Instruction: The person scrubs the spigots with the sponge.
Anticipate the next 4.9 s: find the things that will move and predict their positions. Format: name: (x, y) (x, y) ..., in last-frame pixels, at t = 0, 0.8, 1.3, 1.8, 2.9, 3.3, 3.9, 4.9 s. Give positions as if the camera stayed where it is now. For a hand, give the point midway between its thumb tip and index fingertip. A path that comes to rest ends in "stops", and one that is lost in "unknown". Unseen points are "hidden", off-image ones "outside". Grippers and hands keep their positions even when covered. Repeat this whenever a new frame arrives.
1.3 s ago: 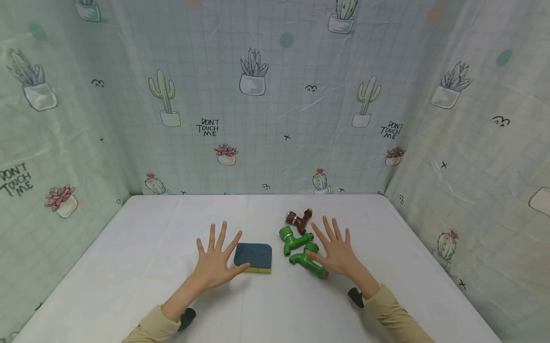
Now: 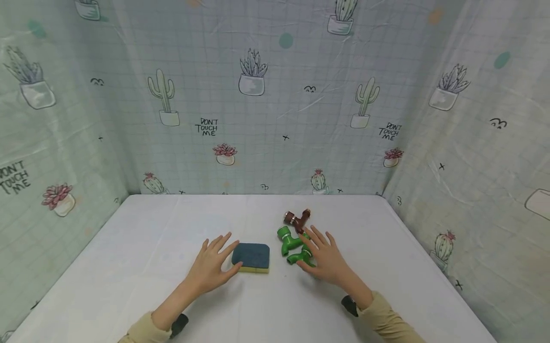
blue and yellow sponge: (251, 257) (251, 257) (251, 257) (248, 258) (292, 250) (327, 249) (349, 251) (349, 255)
left hand: (238, 254) (225, 259) (222, 261) (221, 261) (234, 259) (261, 258) (303, 261) (308, 261)
right hand: (297, 250) (260, 256) (243, 259) (236, 264) (281, 253) (317, 250) (340, 252) (339, 255)

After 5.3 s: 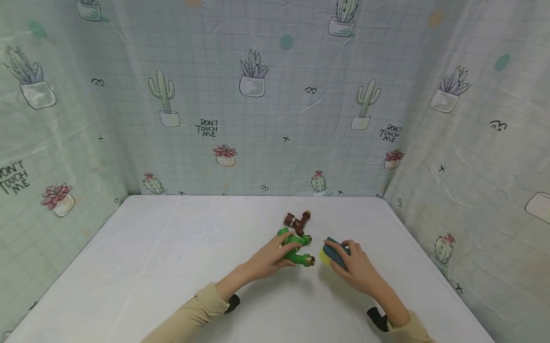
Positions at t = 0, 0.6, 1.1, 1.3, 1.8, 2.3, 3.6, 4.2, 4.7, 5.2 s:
blue and yellow sponge: (335, 253) (302, 250) (292, 248) (286, 249) (290, 245) (277, 260) (289, 249) (292, 237) (290, 233) (285, 255)
green plastic spigot: (297, 257) (278, 261) (273, 270) (270, 273) (269, 261) (260, 259) (262, 256) (263, 258) (261, 255) (261, 251)
left hand: (297, 256) (276, 257) (262, 256) (262, 248) (258, 244) (253, 245) (249, 245) (251, 247) (249, 246) (248, 241)
right hand: (326, 253) (294, 251) (284, 252) (276, 254) (277, 250) (264, 267) (276, 265) (279, 243) (278, 239) (274, 270)

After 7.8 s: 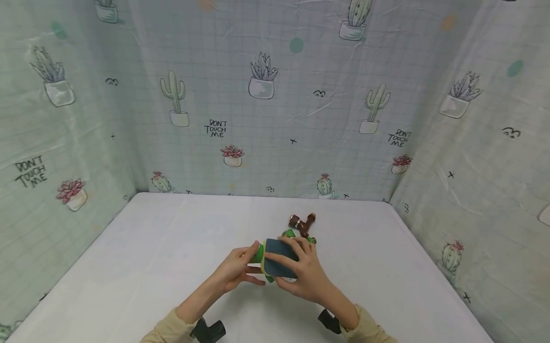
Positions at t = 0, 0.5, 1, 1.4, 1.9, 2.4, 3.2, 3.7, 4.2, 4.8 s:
blue and yellow sponge: (280, 258) (297, 247) (289, 251) (286, 255) (293, 245) (295, 242) (302, 236) (306, 234) (309, 236) (305, 228)
green plastic spigot: (260, 257) (266, 263) (264, 260) (262, 259) (265, 264) (266, 262) (270, 263) (264, 256) (263, 258) (262, 263)
left hand: (263, 250) (263, 254) (260, 247) (256, 244) (262, 249) (260, 248) (261, 248) (254, 243) (252, 246) (254, 251)
right hand: (268, 266) (284, 253) (280, 259) (281, 264) (283, 253) (284, 252) (293, 240) (297, 239) (302, 241) (296, 233)

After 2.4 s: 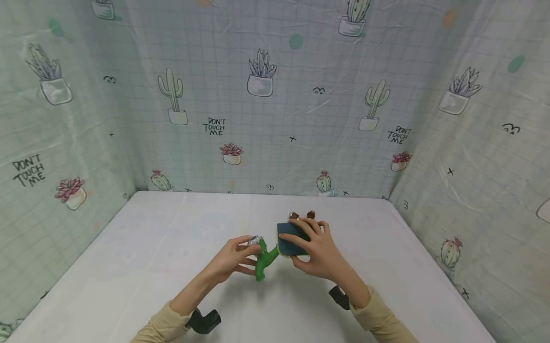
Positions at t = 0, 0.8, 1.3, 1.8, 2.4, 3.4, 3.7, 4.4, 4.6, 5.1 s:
blue and yellow sponge: (294, 239) (300, 234) (304, 232) (308, 233) (303, 226) (305, 231) (299, 232) (280, 254) (284, 263) (283, 261)
green plastic spigot: (265, 259) (269, 260) (263, 253) (262, 255) (261, 260) (263, 259) (259, 254) (260, 246) stops
left hand: (259, 246) (260, 246) (253, 241) (251, 243) (253, 248) (252, 247) (247, 245) (253, 240) stops
right hand: (282, 249) (292, 237) (295, 236) (301, 239) (295, 230) (297, 233) (296, 241) (270, 260) (273, 268) (273, 266)

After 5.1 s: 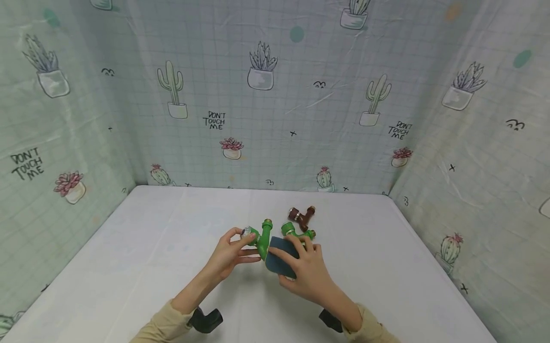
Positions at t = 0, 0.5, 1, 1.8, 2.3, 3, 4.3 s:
blue and yellow sponge: (283, 257) (278, 259) (298, 245) (291, 244) (306, 240) (309, 238) (290, 254)
green plastic spigot: (263, 242) (258, 248) (263, 250) (266, 262) (255, 253) (259, 247) (257, 247)
left hand: (251, 236) (254, 237) (254, 240) (263, 247) (254, 233) (255, 243) (254, 242)
right hand: (272, 262) (272, 270) (288, 256) (282, 250) (298, 246) (300, 242) (283, 264)

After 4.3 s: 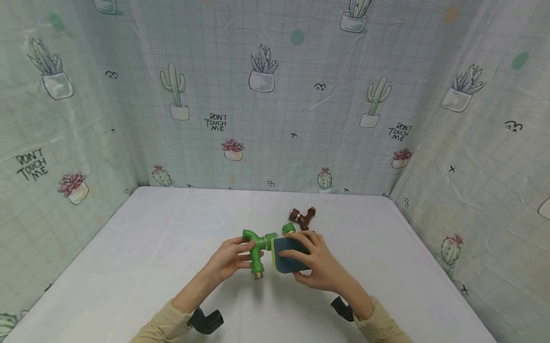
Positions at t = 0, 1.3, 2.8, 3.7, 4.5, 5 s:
blue and yellow sponge: (290, 254) (298, 239) (296, 242) (299, 239) (294, 248) (306, 238)
green plastic spigot: (258, 247) (257, 244) (275, 268) (271, 268) (263, 244) (258, 244)
left hand: (255, 242) (255, 241) (274, 263) (270, 265) (263, 241) (261, 246)
right hand: (284, 263) (290, 250) (289, 253) (292, 249) (285, 257) (297, 250)

